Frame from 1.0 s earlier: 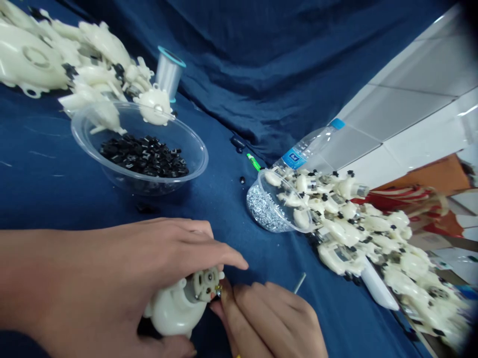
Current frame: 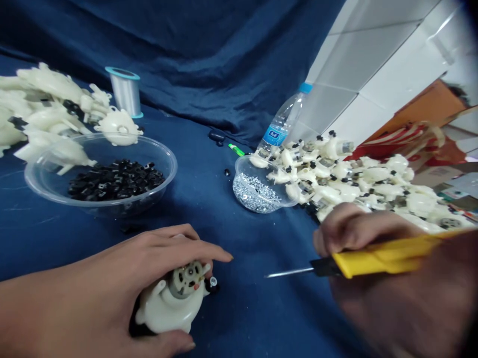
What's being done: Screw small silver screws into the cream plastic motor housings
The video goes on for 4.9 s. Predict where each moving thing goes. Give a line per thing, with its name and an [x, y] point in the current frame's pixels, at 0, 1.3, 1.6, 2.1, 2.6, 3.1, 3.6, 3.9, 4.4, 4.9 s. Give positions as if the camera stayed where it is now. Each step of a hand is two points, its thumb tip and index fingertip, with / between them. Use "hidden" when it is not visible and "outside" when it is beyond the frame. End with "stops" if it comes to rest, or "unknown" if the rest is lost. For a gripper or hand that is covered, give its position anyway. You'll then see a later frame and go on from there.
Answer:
yellow-handled screwdriver: hidden [314, 264] [273, 251] [258, 258] [257, 252] [257, 248] [275, 243] [268, 298] [233, 309] [219, 319]
small silver screw: [213, 282] [213, 284] [213, 286] [201, 290] [197, 290] [198, 289] [200, 289] hidden hidden hidden
left hand: [169, 325]/[215, 257] [174, 316]/[210, 252] [180, 339]/[223, 256] [181, 346]/[225, 250] [177, 345]/[225, 253] [177, 337]/[224, 254] [176, 335]/[222, 252] [180, 332]/[220, 255] [176, 334]/[217, 258] [175, 338]/[217, 261]

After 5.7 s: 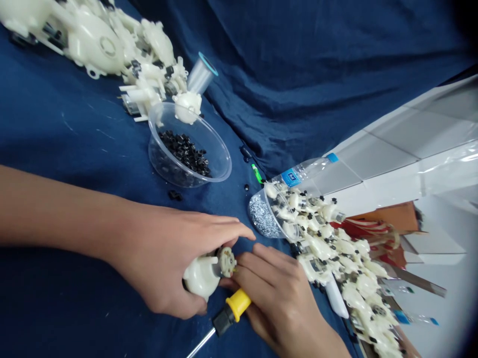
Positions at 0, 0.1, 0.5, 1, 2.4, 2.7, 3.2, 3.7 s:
yellow-handled screwdriver: [234, 308] [233, 310] [237, 300] [247, 310] [234, 316] [236, 313] [233, 307] [238, 300]
left hand: [203, 294]/[241, 270] [201, 294]/[235, 269] [204, 298]/[242, 261] [207, 301]/[251, 245] [205, 302]/[258, 250] [202, 302]/[256, 251] [203, 303]/[253, 254] [201, 308]/[257, 253]
right hand: [235, 279]/[238, 296] [236, 280]/[237, 296] [230, 274]/[233, 286] [229, 279]/[225, 271] [239, 276]/[243, 297] [246, 278]/[239, 295] [235, 281]/[233, 297] [232, 283]/[230, 287]

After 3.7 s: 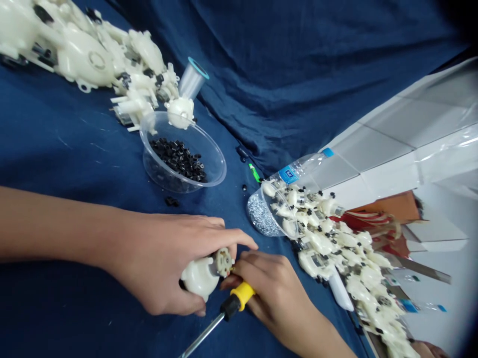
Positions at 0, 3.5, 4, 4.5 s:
left hand: [202, 309]/[254, 253] [202, 299]/[253, 242] [204, 301]/[252, 239] [206, 293]/[252, 240]

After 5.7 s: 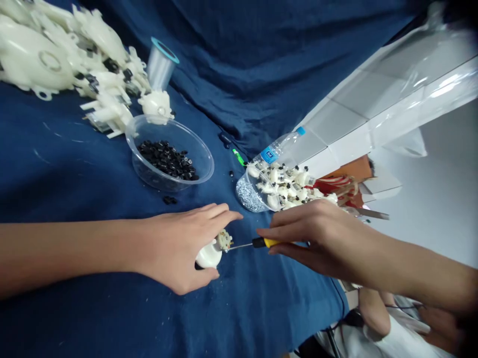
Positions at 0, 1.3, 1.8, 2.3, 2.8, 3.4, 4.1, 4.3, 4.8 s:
left hand: [215, 270]/[241, 217] [220, 269]/[238, 225] [215, 273]/[238, 226] [218, 269]/[238, 227] [215, 272]/[239, 226] [217, 274]/[239, 223] stops
right hand: [273, 244]/[264, 247] [262, 238]/[275, 255] [279, 246]/[264, 254] [251, 241]/[286, 257] [279, 249]/[252, 239] [256, 255]/[262, 246] [252, 238]/[270, 255] [260, 254]/[261, 242] [267, 248]/[262, 245]

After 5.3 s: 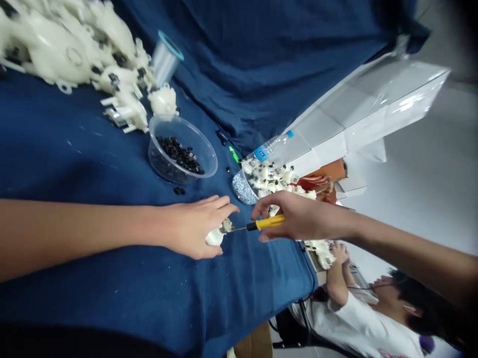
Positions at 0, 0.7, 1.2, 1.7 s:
cream plastic motor housing: [217, 235] [219, 233] [216, 235] [224, 221]
yellow-handled screwdriver: [261, 224] [257, 226] [267, 227] [249, 223]
left hand: [222, 251]/[239, 212] [224, 248]/[238, 211] [223, 248]/[243, 212] [234, 237]/[237, 213]
right hand: [257, 234]/[256, 224] [267, 230]/[254, 226] [264, 223]/[272, 236] [247, 229]/[247, 210]

